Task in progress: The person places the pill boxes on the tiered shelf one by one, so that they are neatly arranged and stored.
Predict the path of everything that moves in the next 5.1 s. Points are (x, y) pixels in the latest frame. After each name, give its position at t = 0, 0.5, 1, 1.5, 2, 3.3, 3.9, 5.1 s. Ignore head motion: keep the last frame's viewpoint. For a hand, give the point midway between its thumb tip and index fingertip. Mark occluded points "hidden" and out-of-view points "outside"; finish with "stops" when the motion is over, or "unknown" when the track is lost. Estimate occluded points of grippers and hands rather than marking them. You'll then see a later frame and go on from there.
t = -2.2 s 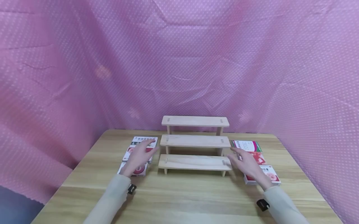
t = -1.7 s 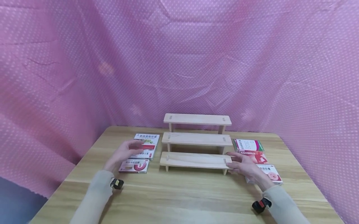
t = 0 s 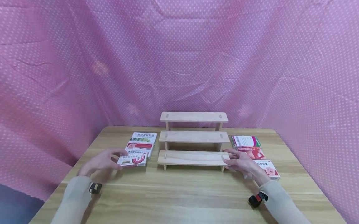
small white pill box with magenta arcs: (132, 159) (139, 145) (148, 131) (157, 124) (168, 119) (193, 114) (206, 113) (210, 115)
left hand: (123, 161) (130, 147) (137, 137) (146, 128) (157, 122) (182, 117) (194, 115) (199, 119)

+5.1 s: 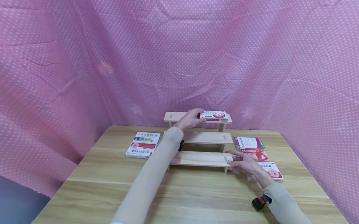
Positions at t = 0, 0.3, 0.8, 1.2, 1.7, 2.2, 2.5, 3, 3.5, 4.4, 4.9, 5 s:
left hand: (202, 119) (202, 119) (204, 118) (197, 114) (185, 115) (175, 116) (165, 119) (152, 133) (142, 140) (135, 150) stops

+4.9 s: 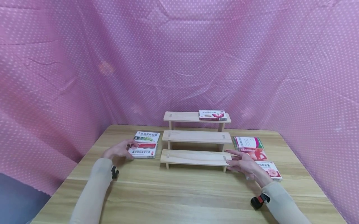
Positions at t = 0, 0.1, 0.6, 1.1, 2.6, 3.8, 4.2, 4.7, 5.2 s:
red and white pill box: (141, 150) (142, 149) (142, 130) (149, 120) (180, 112) (183, 113) stops
left hand: (133, 153) (133, 151) (133, 136) (140, 125) (169, 113) (171, 113) (170, 113) (169, 113) (164, 117)

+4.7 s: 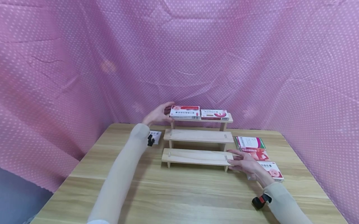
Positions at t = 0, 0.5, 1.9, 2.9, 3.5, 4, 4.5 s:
left hand: (171, 112) (166, 115) (146, 135) (145, 139) (142, 142) (140, 139) (139, 136)

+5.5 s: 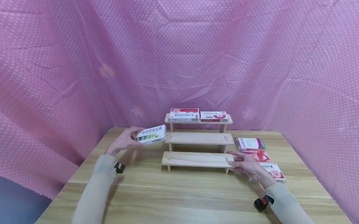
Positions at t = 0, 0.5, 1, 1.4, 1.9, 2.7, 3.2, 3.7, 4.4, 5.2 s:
white pill box with green pictures: (151, 134) (157, 136) (165, 136) (171, 135) (177, 134) (182, 136) stops
left hand: (142, 138) (148, 139) (156, 139) (162, 138) (166, 135) (171, 135) (171, 135) (169, 132) (163, 146) (165, 156)
right hand: (227, 156) (227, 157) (227, 157) (226, 157) (226, 156) (227, 157) (227, 157) (228, 156) (252, 162) (267, 168)

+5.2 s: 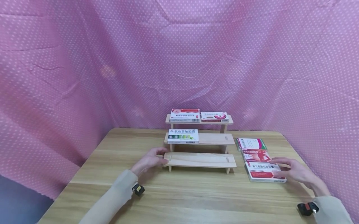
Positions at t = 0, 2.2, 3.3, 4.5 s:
red and white pill box: (265, 172) (244, 143) (221, 138) (216, 137)
right hand: (268, 168) (251, 146) (229, 140) (223, 138)

